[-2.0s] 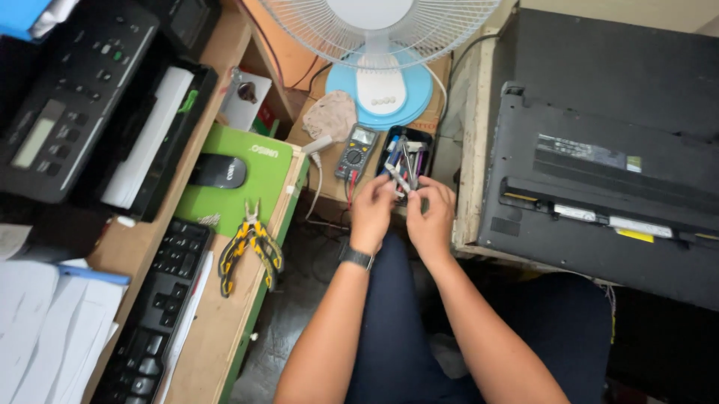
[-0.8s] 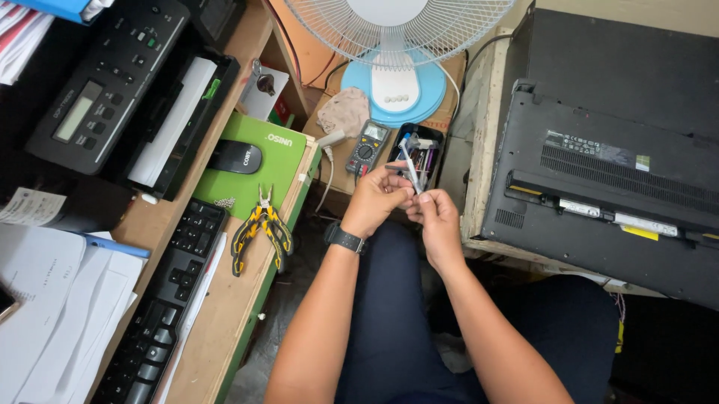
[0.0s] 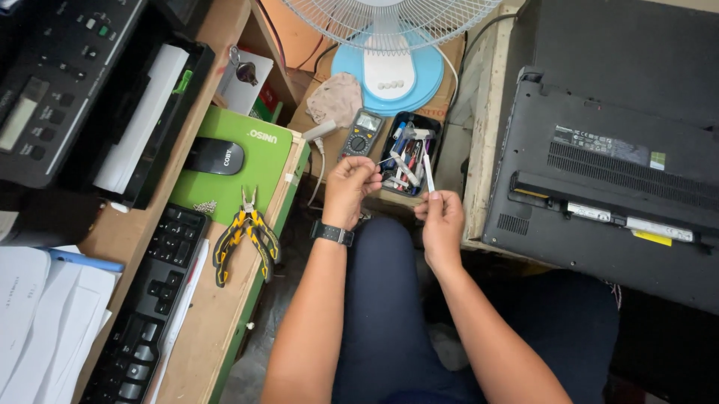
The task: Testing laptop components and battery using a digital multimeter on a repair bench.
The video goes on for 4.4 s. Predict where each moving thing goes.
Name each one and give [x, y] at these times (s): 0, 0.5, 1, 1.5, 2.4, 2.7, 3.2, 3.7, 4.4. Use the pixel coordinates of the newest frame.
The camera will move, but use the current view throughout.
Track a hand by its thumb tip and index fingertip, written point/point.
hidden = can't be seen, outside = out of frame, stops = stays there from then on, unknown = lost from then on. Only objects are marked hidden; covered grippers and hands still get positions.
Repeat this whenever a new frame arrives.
silver metal tweezers: [429, 177] [429, 177] [430, 175] [384, 172] [365, 173] stops
left hand: [372, 166]/[370, 162] [384, 162]/[375, 164] [391, 158]/[385, 152] [397, 179]/[404, 181] [371, 184]/[382, 180] [374, 183]/[382, 183] stops
right hand: [438, 192]/[429, 196] [438, 192]/[430, 196] [438, 192]/[430, 196] [405, 198]/[405, 197] [411, 188]/[417, 182] [403, 181]/[413, 181] [420, 164]/[421, 164] [416, 190]/[417, 182] [437, 191]/[436, 176]

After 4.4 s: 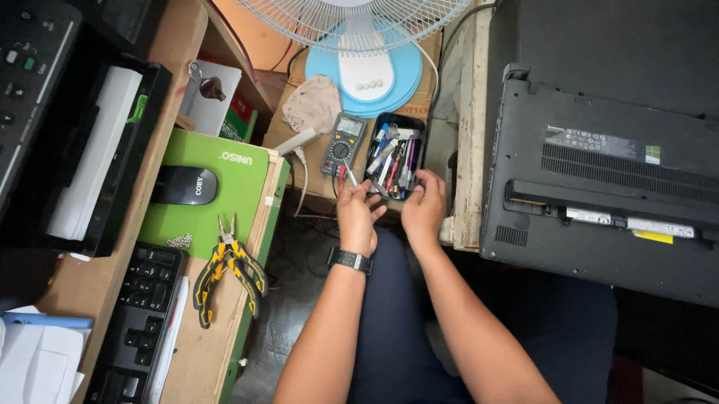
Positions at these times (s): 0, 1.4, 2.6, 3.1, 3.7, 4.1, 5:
silver metal tweezers: [351, 176] [353, 173] [357, 172] [357, 171] [363, 180] [395, 211] [422, 212]
silver metal tweezers: hidden hidden hidden [410, 153] [387, 195] [398, 210] [423, 213]
left hand: [360, 189]/[368, 186] [361, 187]/[370, 184] [365, 187]/[372, 185] [367, 183]/[372, 183] [380, 192]/[386, 191] [390, 218]/[398, 210] [354, 169]/[329, 145]
right hand: [420, 189]/[418, 174] [404, 178]/[405, 173] [402, 177]/[414, 167] [418, 174]/[419, 176] [410, 220]/[407, 224] [403, 229]/[411, 205] [415, 217]/[400, 210]

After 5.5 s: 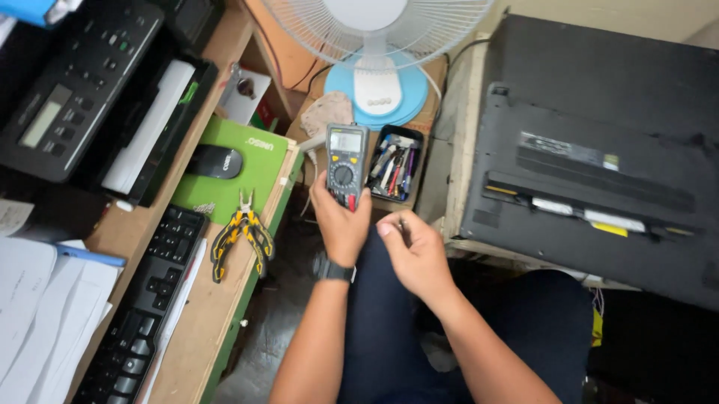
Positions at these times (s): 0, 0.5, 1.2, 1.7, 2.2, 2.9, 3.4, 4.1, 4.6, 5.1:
grey digital multimeter: [345, 166] [557, 122] [670, 73] [668, 79] [674, 82] [667, 92] [618, 73] [613, 60] [579, 92] [577, 101]
long black laptop battery: [588, 205] [588, 205] [588, 205] [588, 205] [588, 205] [588, 205] [588, 205] [588, 205] [588, 205] [568, 208]
silver metal tweezers: [403, 230] [596, 157] hidden hidden outside [695, 124] [655, 127] [679, 116] [611, 112] [603, 198]
silver metal tweezers: [406, 231] [602, 159] hidden hidden outside hidden hidden hidden [614, 117] [606, 200]
left hand: [364, 193]/[324, 172] [545, 163]/[500, 129] [629, 116]/[610, 78] [623, 140]/[609, 79] [628, 141]/[611, 79] [612, 155]/[600, 93] [572, 99]/[594, 102] [601, 87]/[561, 56] [562, 127]/[552, 90] [554, 128]/[546, 96]
right hand: [385, 226]/[379, 226] [558, 148]/[566, 150] [636, 104]/[656, 102] outside [715, 101]/outside [663, 119]/[651, 117] [649, 122]/[665, 91] [679, 103]/[661, 86] [599, 125]/[584, 106] [587, 230]/[592, 187]

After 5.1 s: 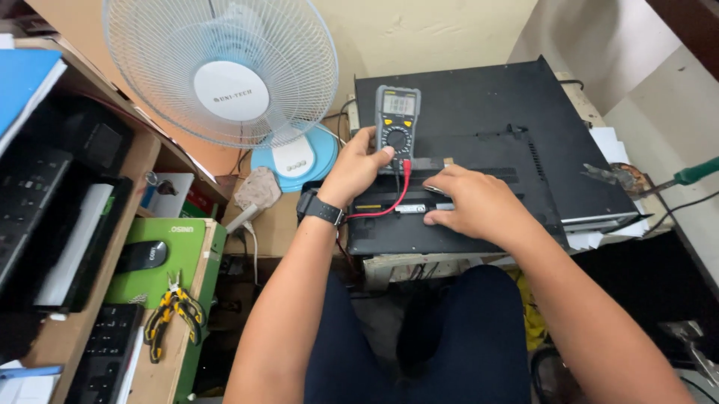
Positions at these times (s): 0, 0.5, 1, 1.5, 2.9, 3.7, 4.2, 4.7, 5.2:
grey digital multimeter: [395, 128] [393, 131] [385, 142] [385, 147] stops
long black laptop battery: [427, 205] [499, 207] [495, 207] [484, 201] [485, 213] stops
silver metal tweezers: [436, 191] [508, 191] [507, 189] [497, 182] [536, 217] [546, 251] [499, 322] [494, 326] [508, 205]
silver metal tweezers: [438, 192] [473, 191] [509, 190] [500, 184] hidden hidden hidden hidden hidden
red test probe with lead: hidden hidden hidden hidden [343, 259] [394, 322] [409, 301] [428, 324] [424, 259]
black test probe with lead: hidden hidden hidden hidden [345, 266] [389, 317] [431, 290] [449, 313] [449, 292]
left hand: [391, 151]/[383, 129] [391, 151]/[384, 129] [379, 169]/[375, 155] [381, 175]/[365, 149] [361, 276]/[359, 280] [418, 337]/[428, 345] [336, 285]/[348, 283] [475, 323]/[487, 289] [464, 257]/[470, 254]
right hand: [432, 218]/[428, 185] [502, 205]/[496, 193] [497, 206]/[484, 197] [489, 199]/[475, 191] [518, 213]/[508, 204] [505, 249]/[502, 224] [475, 333]/[472, 329] [472, 329]/[457, 323] [501, 213]/[497, 201]

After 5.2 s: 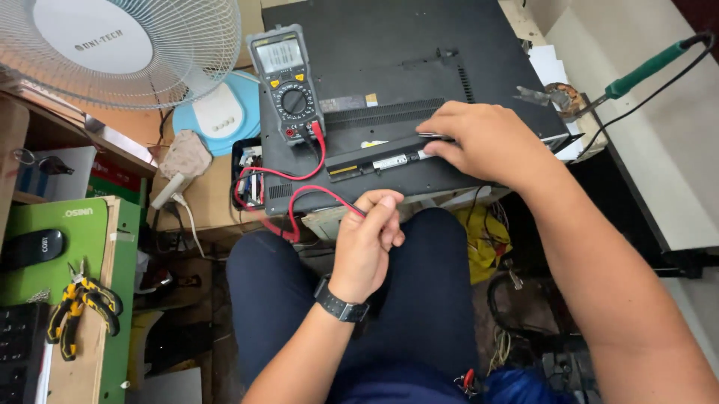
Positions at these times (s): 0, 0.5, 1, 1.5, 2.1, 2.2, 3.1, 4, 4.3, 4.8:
long black laptop battery: [416, 150] [445, 195] [453, 246] [466, 215] [472, 217] [474, 218] [485, 206] [479, 179] [458, 147] [424, 145]
silver metal tweezers: [436, 137] [492, 183] [494, 227] [497, 188] [499, 183] [499, 183] [499, 170] [490, 149] [470, 121] [427, 126]
silver metal tweezers: hidden hidden hidden hidden [505, 187] [505, 187] [511, 172] [499, 153] [491, 151] [478, 149]
red test probe with lead: [351, 206] [377, 226] [384, 213] [396, 191] [398, 193] [398, 194] [399, 200] [391, 208] [359, 240] [308, 265]
black test probe with lead: [372, 239] [373, 219] [384, 204] [402, 191] [404, 193] [404, 194] [404, 197] [393, 202] [363, 233] [308, 249]
left hand: [391, 199]/[399, 196] [427, 225]/[414, 240] [428, 203]/[426, 238] [440, 182]/[452, 180] [442, 193]/[449, 181] [441, 193]/[449, 182] [457, 206]/[455, 176] [441, 212]/[447, 192] [403, 244]/[418, 234] [363, 303]/[362, 319]
right hand: [428, 147]/[425, 134] [479, 195]/[472, 177] [465, 239]/[455, 203] [466, 189]/[468, 157] [468, 192]/[467, 164] [468, 192]/[467, 164] [478, 180]/[460, 160] [473, 154]/[451, 154] [448, 151]/[436, 127] [418, 154]/[401, 137]

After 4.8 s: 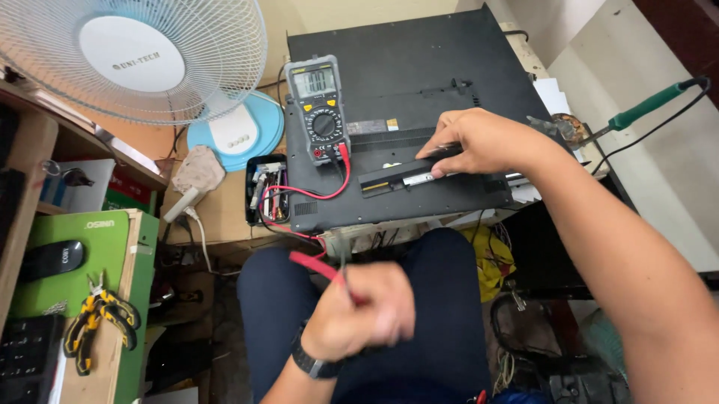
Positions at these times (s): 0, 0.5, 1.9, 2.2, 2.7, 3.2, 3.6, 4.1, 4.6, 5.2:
silver metal tweezers: [444, 150] [456, 177] [437, 252] [458, 253] [462, 241] [438, 225] [435, 231] [454, 237] [460, 238] [482, 207]
silver metal tweezers: [497, 174] [485, 171] hidden hidden hidden [480, 238] [465, 245] [467, 245] [466, 243] [489, 216]
red test probe with lead: [343, 283] [377, 367] [417, 236] [418, 235] [413, 220] [371, 213] [377, 219] [400, 223] [396, 227] [416, 201]
black test probe with lead: [343, 267] [297, 368] [421, 247] [402, 252] [385, 234] [337, 243] [349, 253] [365, 252] [354, 255] [376, 248]
left hand: [401, 321]/[394, 337] outside [416, 272]/[399, 184] [436, 248]/[444, 221] [417, 232]/[425, 214] [370, 219]/[372, 198] [383, 226]/[380, 203] [410, 229]/[407, 211] [407, 231]/[398, 217] [387, 260]/[386, 211]
right hand: [435, 176]/[418, 159] [450, 179]/[431, 169] [414, 253]/[419, 261] [419, 247]/[414, 237] [420, 236]/[416, 213] [438, 231]/[436, 201] [440, 235]/[430, 229] [434, 234]/[424, 230] [422, 228]/[421, 222] [450, 198]/[444, 202]

